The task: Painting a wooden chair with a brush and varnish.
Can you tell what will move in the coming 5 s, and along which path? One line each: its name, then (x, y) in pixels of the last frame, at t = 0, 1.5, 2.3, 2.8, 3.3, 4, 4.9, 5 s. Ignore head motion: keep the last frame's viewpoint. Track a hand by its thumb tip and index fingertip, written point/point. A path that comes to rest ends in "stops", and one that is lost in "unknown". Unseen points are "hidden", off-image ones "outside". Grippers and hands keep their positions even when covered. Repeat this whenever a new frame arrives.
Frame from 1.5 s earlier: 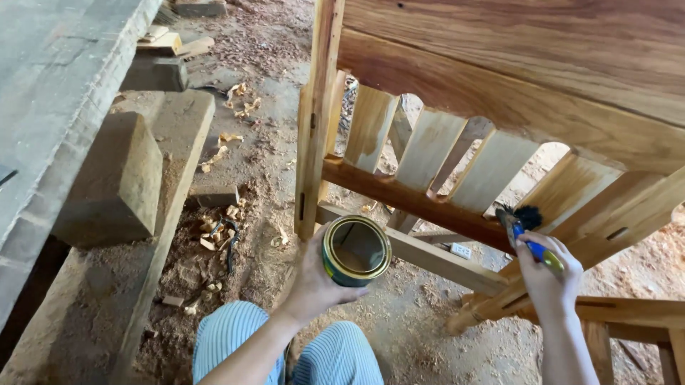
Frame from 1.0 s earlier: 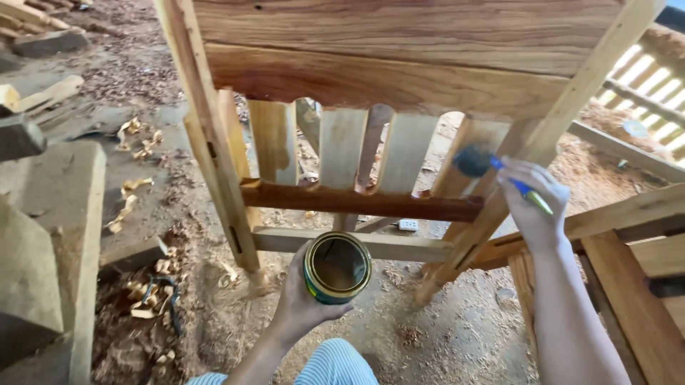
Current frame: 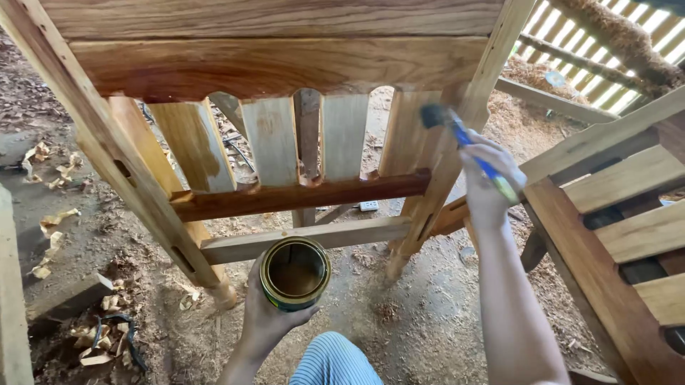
open green varnish can: (294, 274) (282, 280) (281, 274) (282, 272) (272, 268) (264, 270) (256, 277) (252, 277)
blue-handled paintbrush: (464, 143) (473, 155) (484, 132) (491, 138) (473, 156) (467, 145) (448, 154) (446, 178)
left hand: (318, 309)/(271, 251) (307, 313)/(257, 260) (308, 308)/(262, 255) (310, 303)/(263, 252) (305, 297)/(256, 249) (294, 303)/(236, 251) (287, 309)/(228, 256) (283, 310)/(227, 255)
right hand: (456, 159)/(462, 155) (472, 154)/(481, 150) (483, 139)/(490, 137) (492, 147)/(502, 148) (465, 167)/(475, 163) (457, 160)/(459, 157) (444, 168)/(447, 164) (439, 173)/(441, 168)

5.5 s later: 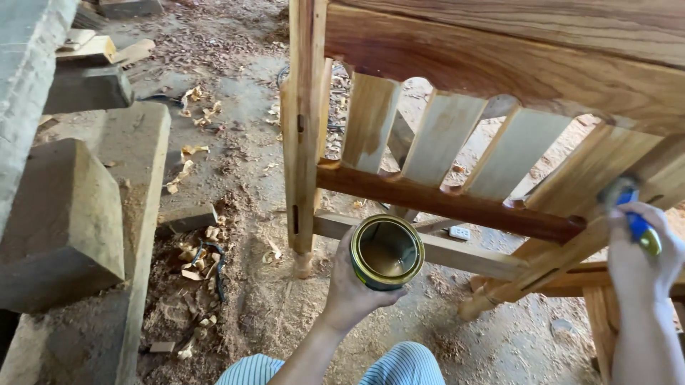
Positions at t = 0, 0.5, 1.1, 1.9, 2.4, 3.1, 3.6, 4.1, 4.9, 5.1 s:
open green varnish can: (386, 251) (380, 250) (386, 246) (383, 249) (381, 249) (383, 248) (388, 253) (386, 251) (374, 240) (367, 236)
blue-handled paintbrush: (629, 210) (644, 197) (640, 200) (637, 194) (648, 183) (446, 240) (399, 248) (394, 245) (380, 237) (384, 233)
left hand: (407, 295)/(361, 225) (407, 290)/(359, 221) (412, 289)/(365, 222) (408, 291)/(361, 226) (406, 291)/(360, 228) (402, 290)/(355, 222) (398, 293)/(366, 228) (393, 290)/(360, 225) (387, 274)/(344, 220) (386, 268)/(339, 217)
right hand: (627, 211)/(626, 213) (645, 211)/(638, 194) (621, 224)/(647, 218) (624, 214)/(646, 207) (623, 204)/(639, 197) (495, 251)/(481, 228) (429, 259)/(434, 262) (412, 239)/(420, 240) (421, 248)/(420, 239) (425, 249)/(424, 241)

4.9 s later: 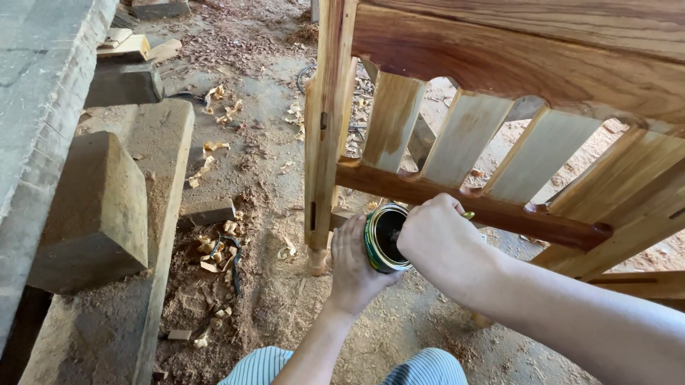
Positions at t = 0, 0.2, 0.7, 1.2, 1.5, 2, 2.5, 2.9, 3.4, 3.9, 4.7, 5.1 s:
open green varnish can: (390, 240) (383, 235) (368, 227) (358, 226) (361, 228) (363, 231) (365, 229) (367, 230) stops
blue-handled paintbrush: (398, 236) (402, 233) (425, 226) (476, 221) (572, 200) (583, 175) (595, 177) (588, 176) (598, 180) (580, 179) (587, 170) (605, 180)
left hand: (401, 274)/(360, 218) (400, 269)/(356, 215) (392, 257)/(336, 210) (392, 258)/(348, 207) (393, 262)/(346, 209) (388, 262)/(343, 208) (393, 264)/(347, 208) stops
right hand: (439, 250)/(439, 241) (443, 251)/(443, 243) (487, 296)/(463, 229) (472, 253)/(475, 242) (545, 224)/(558, 216) (565, 203)/(578, 193) (571, 202)/(581, 190) (567, 202)/(578, 192) (575, 210)/(588, 200) (568, 204)/(576, 194) (577, 201)/(586, 191) (596, 212)/(604, 201)

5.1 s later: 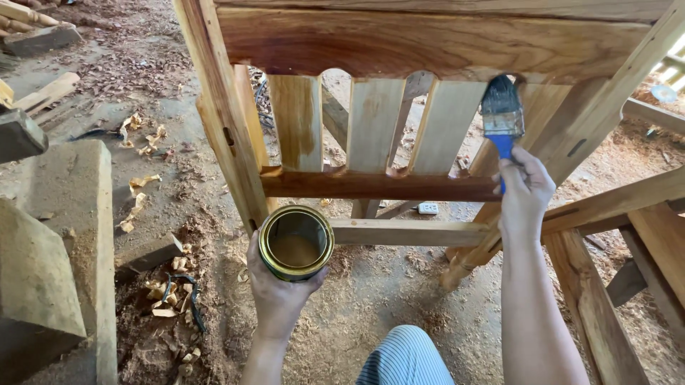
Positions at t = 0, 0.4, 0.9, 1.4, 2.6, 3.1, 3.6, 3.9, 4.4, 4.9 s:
open green varnish can: (295, 243) (301, 243) (305, 243) (310, 241) (293, 243) (291, 243) (283, 250) (272, 255) (276, 252) (277, 250)
blue-handled paintbrush: (503, 132) (490, 165) (519, 143) (471, 198) (478, 196) (489, 157) (504, 140) (445, 198) (451, 201) (466, 201)
left hand: (329, 268)/(268, 226) (338, 270)/(284, 225) (340, 271)/(277, 228) (348, 269)/(289, 224) (332, 272)/(267, 227) (328, 267)/(267, 227) (323, 277)/(269, 231) (312, 278)/(257, 234) (319, 275)/(254, 233) (319, 275)/(246, 237)
right hand: (503, 162)/(508, 151) (505, 189)/(507, 177) (526, 177)/(528, 163) (472, 217)/(468, 205) (480, 212)/(473, 205) (492, 175)/(482, 168) (514, 156)/(503, 158) (469, 208)/(463, 219) (474, 223)/(461, 211) (497, 224)/(472, 205)

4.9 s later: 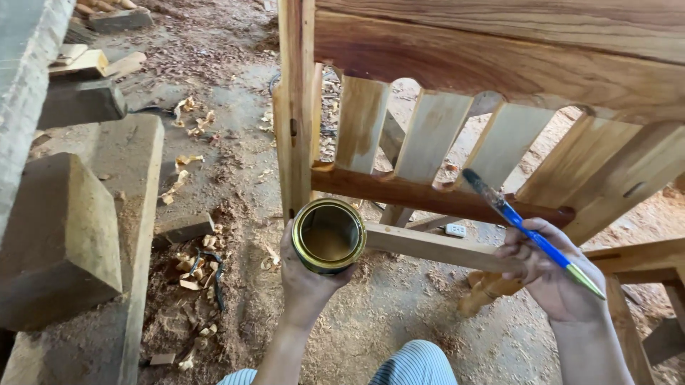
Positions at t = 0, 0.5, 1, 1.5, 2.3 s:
blue-handled paintbrush: (519, 222) (510, 205) (552, 158) (492, 197) (539, 163)
left hand: (361, 268)/(302, 218) (372, 267)/(325, 218) (366, 269)/(306, 218) (367, 267)/(308, 218) (371, 268)/(314, 215)
right hand: (550, 249)/(525, 227) (504, 214)/(503, 201) (538, 164)/(547, 160) (480, 208)/(486, 201) (523, 168)/(528, 171)

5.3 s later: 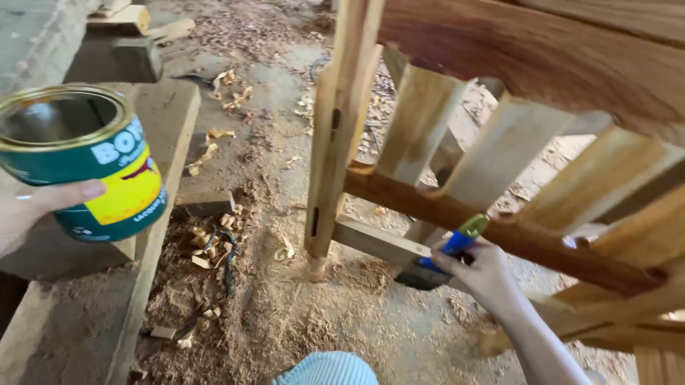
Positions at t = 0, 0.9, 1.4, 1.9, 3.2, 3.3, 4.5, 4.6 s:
open green varnish can: (86, 160) (236, 192) (335, 248) (367, 290) (373, 294) (372, 291) (381, 271) (378, 277)
blue-handled paintbrush: (439, 258) (476, 266) (529, 279) (600, 267) outside outside (644, 160) (620, 190)
left hand: (70, 192)/(61, 127) (261, 218)/(202, 151) (366, 271)/(313, 213) (399, 324)/(351, 258) (406, 329)/(357, 257) (403, 326)/(355, 256) (412, 307)/(363, 238) (413, 307)/(361, 236)
right hand: (437, 260)/(437, 254) (473, 267)/(472, 259) (527, 279)/(532, 271) (602, 263)/(602, 269) outside outside (625, 160)/(641, 158) (613, 176)/(636, 175)

